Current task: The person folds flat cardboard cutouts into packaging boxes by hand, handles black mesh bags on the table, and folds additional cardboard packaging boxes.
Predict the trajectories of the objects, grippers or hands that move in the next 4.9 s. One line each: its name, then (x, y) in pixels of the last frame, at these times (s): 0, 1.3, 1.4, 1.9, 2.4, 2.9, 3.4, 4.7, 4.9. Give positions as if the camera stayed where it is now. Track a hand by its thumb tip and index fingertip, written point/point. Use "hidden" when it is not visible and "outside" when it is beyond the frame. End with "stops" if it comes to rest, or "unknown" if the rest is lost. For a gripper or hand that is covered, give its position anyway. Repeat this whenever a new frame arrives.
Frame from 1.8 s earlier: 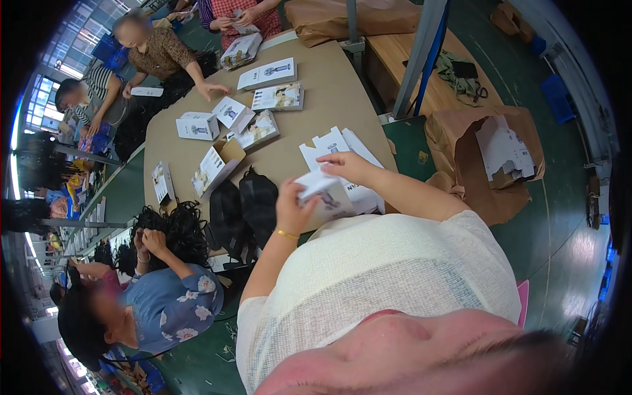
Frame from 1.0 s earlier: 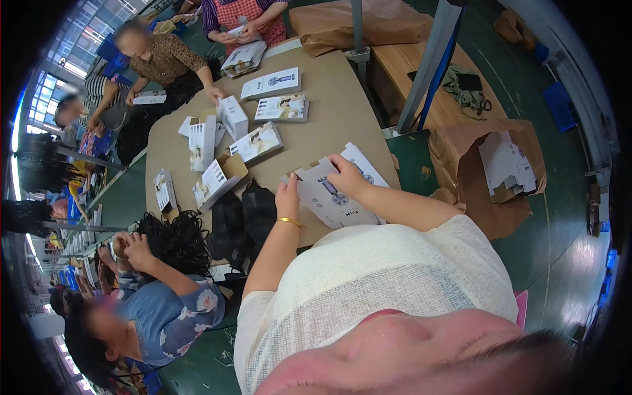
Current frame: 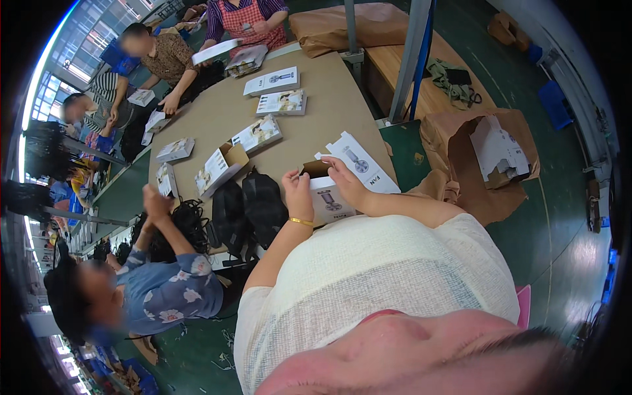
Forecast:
white fan packaging box: (329, 195) (282, 168) (244, 139) (193, 145) stops
white fan packaging box: (361, 166) (353, 178) (356, 177) (355, 178) (345, 175) (335, 174) (329, 189) (339, 185) (335, 190)
left hand: (306, 176)/(297, 172) (270, 180)/(251, 174) (253, 177)/(233, 173) (343, 176)/(327, 160) (333, 173)/(320, 163) (318, 174)/(302, 161) (306, 172)/(304, 172) (321, 179)/(307, 163) (334, 195)/(323, 178)
right hand: (329, 170)/(323, 160) (337, 146)/(333, 143) (345, 144)/(343, 135) (352, 155)/(350, 137) (345, 158)/(351, 140) (343, 162)/(349, 143) (337, 172)/(331, 161) (345, 164)/(344, 154) (342, 166)/(335, 156)

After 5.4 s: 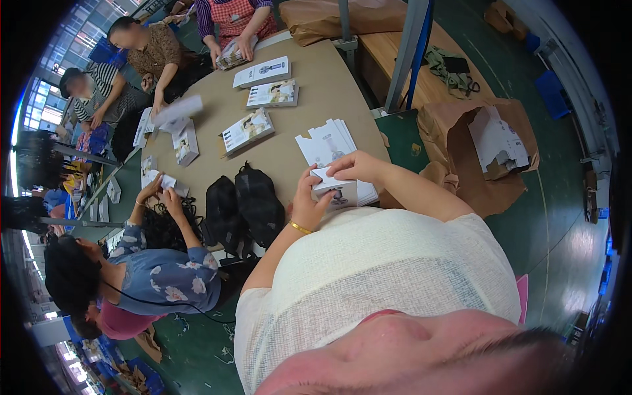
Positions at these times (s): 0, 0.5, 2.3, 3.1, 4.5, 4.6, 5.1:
white fan packaging box: (335, 190) (242, 133) (195, 106) stops
white fan packaging box: (323, 148) (337, 156) (335, 179) (336, 187) (203, 143) stops
white fan packaging box: hidden hidden (326, 140) (326, 140) (329, 173) (329, 176) (336, 172)
left hand: (332, 195)/(319, 182) (236, 165)/(220, 164) (320, 172)/(303, 157) (332, 189)/(318, 178) (294, 155)/(299, 162) (300, 158)/(302, 163) (326, 167)/(309, 152)
right hand: (340, 181)/(328, 174) (341, 129)/(339, 121) (338, 162)/(332, 143) (340, 177)/(326, 170) (332, 162)/(327, 151) (332, 163)/(328, 151) (344, 154)/(338, 139)

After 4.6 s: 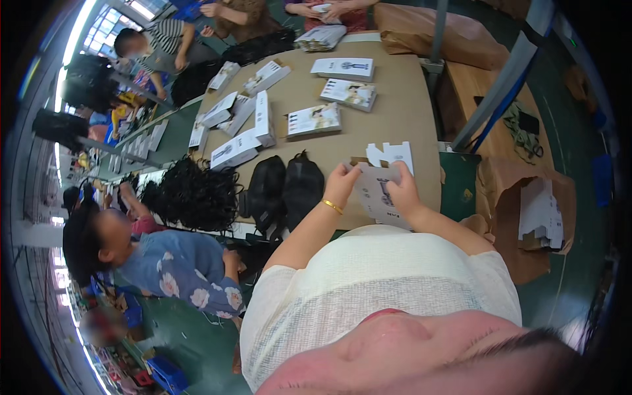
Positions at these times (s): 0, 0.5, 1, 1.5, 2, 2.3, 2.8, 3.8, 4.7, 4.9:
white fan packaging box: (380, 195) (388, 193) (384, 203) (370, 181) (259, 76) (259, 76) (259, 76) (259, 76) hidden hidden
white fan packaging box: (391, 155) (391, 155) (391, 155) (391, 155) (391, 184) (387, 181) (384, 194) (381, 207) (291, 73) (291, 73)
white fan packaging box: hidden hidden hidden hidden hidden hidden (381, 158) (381, 158) (383, 185) (382, 183)
left hand: (357, 167)/(357, 171) (380, 185)/(368, 164) (388, 204)/(380, 190) (356, 176)/(344, 164) (376, 177)/(365, 164) (368, 170)/(361, 162) (361, 163)/(360, 168) (380, 203)/(373, 191) (368, 181)/(355, 168) (361, 175)/(349, 167)
right hand: (386, 183)/(386, 170) (400, 177)/(399, 160) (400, 193)/(389, 180) (403, 156)/(395, 153) (401, 165)/(402, 154) (401, 164)/(404, 148) (391, 177)/(390, 166) (393, 195)/(381, 183) (390, 163)/(394, 146) (389, 164)/(391, 149)

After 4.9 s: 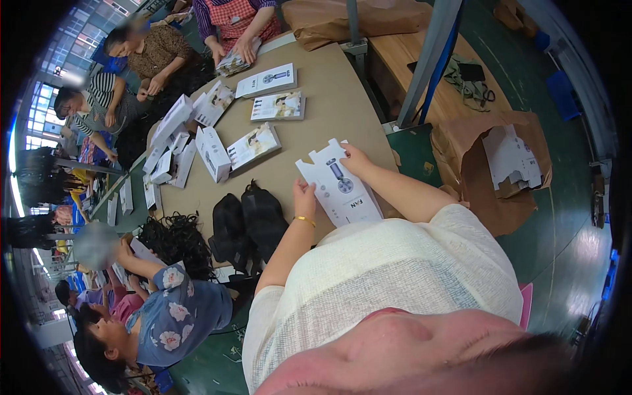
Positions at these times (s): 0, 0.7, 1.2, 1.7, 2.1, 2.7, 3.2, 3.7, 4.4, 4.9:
white fan packaging box: (339, 185) (339, 201) (342, 215) (338, 212) (225, 127) (225, 127) (225, 127) (225, 127) hidden hidden
white fan packaging box: hidden (333, 168) (333, 168) (333, 168) (345, 186) (336, 197) (343, 207) (344, 208) (350, 212) (251, 106)
left hand: (316, 183)/(303, 178) (311, 185)/(302, 173) (336, 208)/(327, 199) (329, 209)/(315, 197) (284, 186)/(269, 181) (305, 175)/(307, 180) (311, 182)/(312, 176) (339, 202)/(326, 186) (342, 213)/(331, 200) (269, 196)/(246, 186)
right hand: (340, 162)/(338, 147) (346, 178)/(340, 163) (344, 192)/(332, 179) (336, 192)/(327, 178) (344, 155)/(351, 141) (337, 179)/(332, 164) (346, 177)/(339, 164) (351, 174)/(347, 165) (347, 201)/(337, 184) (478, 160)/(475, 154)

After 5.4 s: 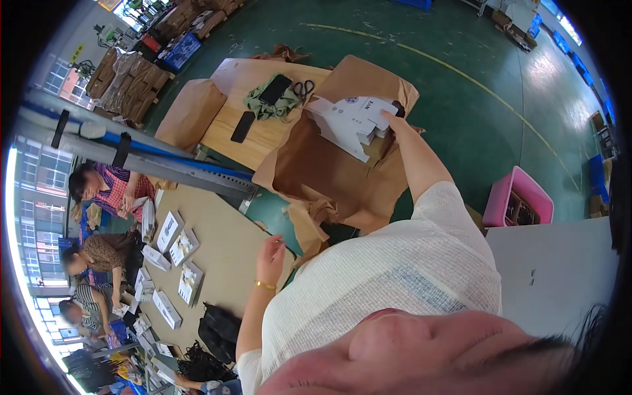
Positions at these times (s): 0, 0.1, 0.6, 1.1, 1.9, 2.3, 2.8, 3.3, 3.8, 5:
thin stack of flat white box cutouts: (351, 122) (358, 120) (336, 133) (333, 147) (260, 273) (262, 269) (249, 268) (249, 268) (249, 268) hidden
thick stack of flat white box cutouts: hidden hidden (369, 127) (369, 127) (354, 133) (347, 134) (334, 168) (331, 183) (326, 183) (260, 259)
left hand: (279, 246)/(275, 236) (298, 227)/(297, 217) (326, 140)/(328, 148) (316, 164)/(322, 162) (261, 291)/(264, 285) (249, 270)/(237, 268) (323, 172)/(324, 177) (333, 192)/(308, 198) (331, 202)/(315, 186) (233, 254)/(229, 250)
right hand: (381, 108)/(387, 114) (387, 110)/(393, 114) (359, 151)/(370, 152) (391, 152)/(389, 146) (368, 125)/(373, 130) (356, 142)/(359, 142) (376, 192)/(377, 173) (345, 179)/(348, 169) (341, 176)/(339, 161) (241, 238)/(238, 224)

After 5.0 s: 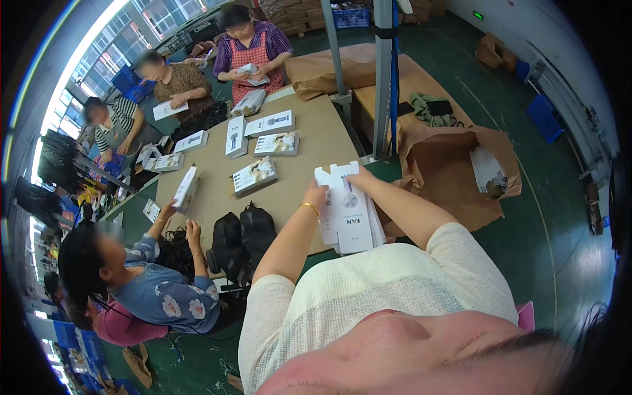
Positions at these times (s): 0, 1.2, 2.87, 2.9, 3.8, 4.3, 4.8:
thick stack of flat white box cutouts: (349, 207) (387, 218) stops
white fan packaging box: hidden (364, 204) (255, 119) stops
white fan packaging box: hidden hidden (329, 192) (331, 192) (349, 206) (352, 218) (253, 159)
left hand: (325, 186)/(317, 181) (348, 206)/(329, 184) (304, 171)/(301, 176) (302, 168)/(301, 173) (343, 208)/(331, 190) (345, 223)/(335, 207) (298, 180)/(283, 161)
right hand: (346, 178)/(348, 168) (362, 175)/(354, 161) (343, 164)/(339, 158) (344, 166)/(338, 158) (356, 170)/(343, 163) (356, 208)/(342, 199) (333, 164)/(341, 143)

